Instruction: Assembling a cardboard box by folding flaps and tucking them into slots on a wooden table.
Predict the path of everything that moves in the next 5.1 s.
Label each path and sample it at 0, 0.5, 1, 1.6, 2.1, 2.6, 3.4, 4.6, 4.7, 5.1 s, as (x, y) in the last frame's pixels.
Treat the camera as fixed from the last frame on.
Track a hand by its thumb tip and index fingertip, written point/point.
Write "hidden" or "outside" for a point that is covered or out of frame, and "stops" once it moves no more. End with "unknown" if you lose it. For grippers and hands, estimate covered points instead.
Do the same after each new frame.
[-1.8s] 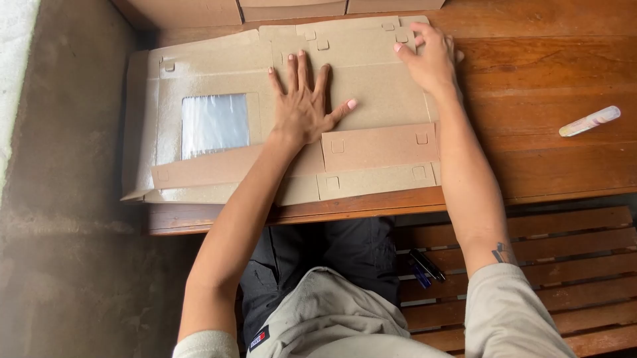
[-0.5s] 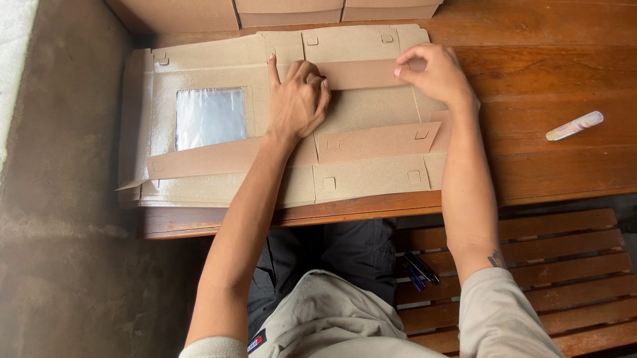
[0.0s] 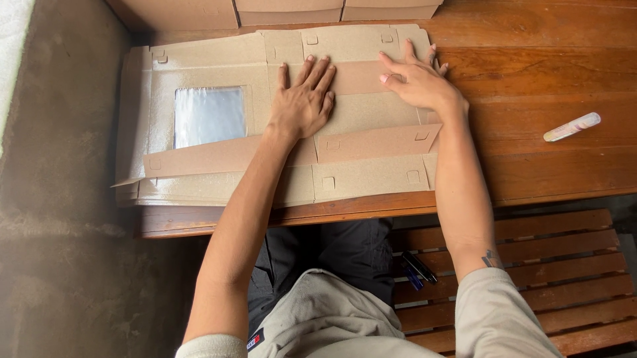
left hand: (333, 92)/(334, 64) (345, 85)/(333, 62) (331, 74)/(322, 64) (300, 71)/(261, 35) (296, 77)/(270, 29) (267, 31)/(288, 50) (289, 81)/(290, 80) (262, 96)/(238, 16) (260, 93)/(235, 46) (262, 95)/(240, 50)
right hand: (383, 76)/(381, 54) (382, 76)/(377, 65) (393, 73)/(392, 77) (386, 77)/(387, 75) (384, 78)/(386, 74) (386, 79)/(389, 74) (385, 81)/(387, 72) (387, 82)/(390, 69) stops

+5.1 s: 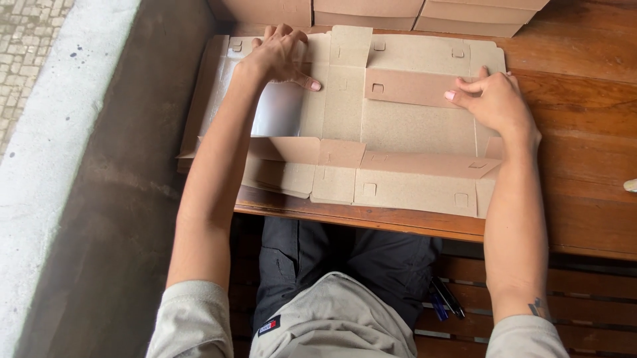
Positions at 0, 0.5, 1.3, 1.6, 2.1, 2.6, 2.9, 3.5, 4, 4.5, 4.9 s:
left hand: (318, 93)/(306, 49) (315, 95)/(302, 7) (297, 39)/(289, 26) (307, 53)/(265, 63) (308, 82)/(325, 61) (306, 82)/(249, 68) (305, 90)/(280, 72) (296, 91)/(312, 70) (302, 94)/(269, 69) (292, 86)/(228, 69) (296, 90)/(253, 59)
right hand: (447, 97)/(454, 82) (447, 98)/(454, 83) (453, 100)/(461, 84) (455, 98)/(468, 80) (454, 97)/(467, 78) (440, 100)/(451, 82) stops

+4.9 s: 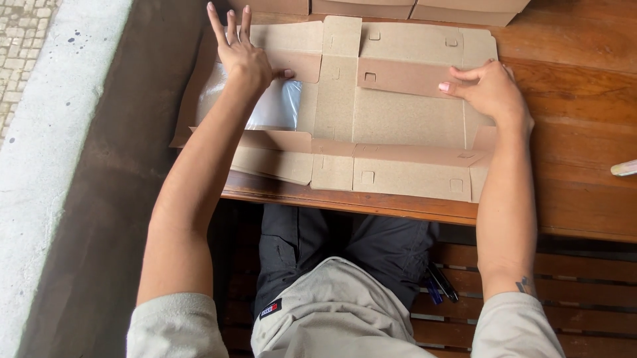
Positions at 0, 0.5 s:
left hand: (297, 77)/(253, 46) (296, 80)/(261, 72)

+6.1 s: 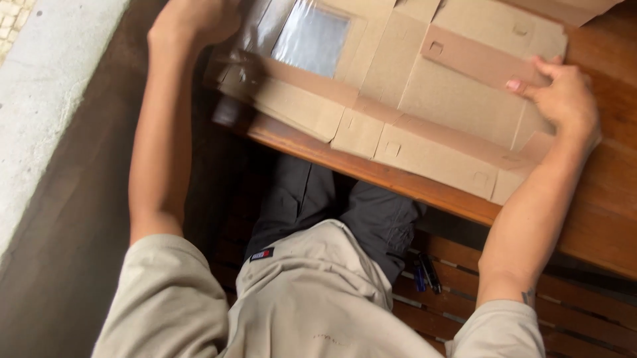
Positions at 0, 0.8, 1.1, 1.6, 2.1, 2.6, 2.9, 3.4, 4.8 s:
left hand: (221, 11)/(232, 6) (226, 55)/(235, 51) (217, 61)/(224, 63) (232, 54)/(227, 63) (231, 54)/(230, 56) (222, 57)/(227, 58) (226, 56)/(227, 56) (208, 68)/(213, 69) (214, 64)/(217, 74)

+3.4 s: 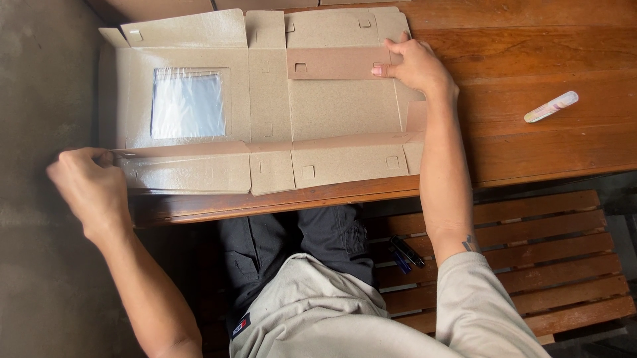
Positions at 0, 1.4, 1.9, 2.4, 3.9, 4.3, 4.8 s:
left hand: (95, 178)/(100, 178) (100, 172)/(107, 180) (99, 170)/(111, 157) (95, 170)/(110, 156) (107, 170)/(112, 155) (107, 166)/(112, 155) (102, 168)/(112, 157)

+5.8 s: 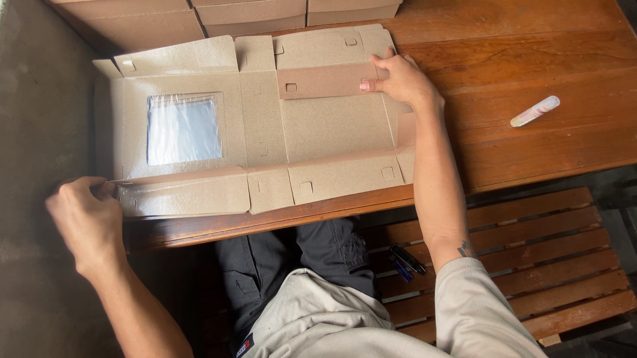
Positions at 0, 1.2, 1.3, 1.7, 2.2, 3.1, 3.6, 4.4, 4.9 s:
left hand: (104, 188)/(104, 182) (104, 189)/(106, 181) (96, 196)/(106, 183) (101, 182)/(106, 186) (112, 184)/(105, 184) (103, 184)/(103, 186) (90, 205)/(105, 186) (90, 211)/(98, 209) (108, 187)/(108, 189)

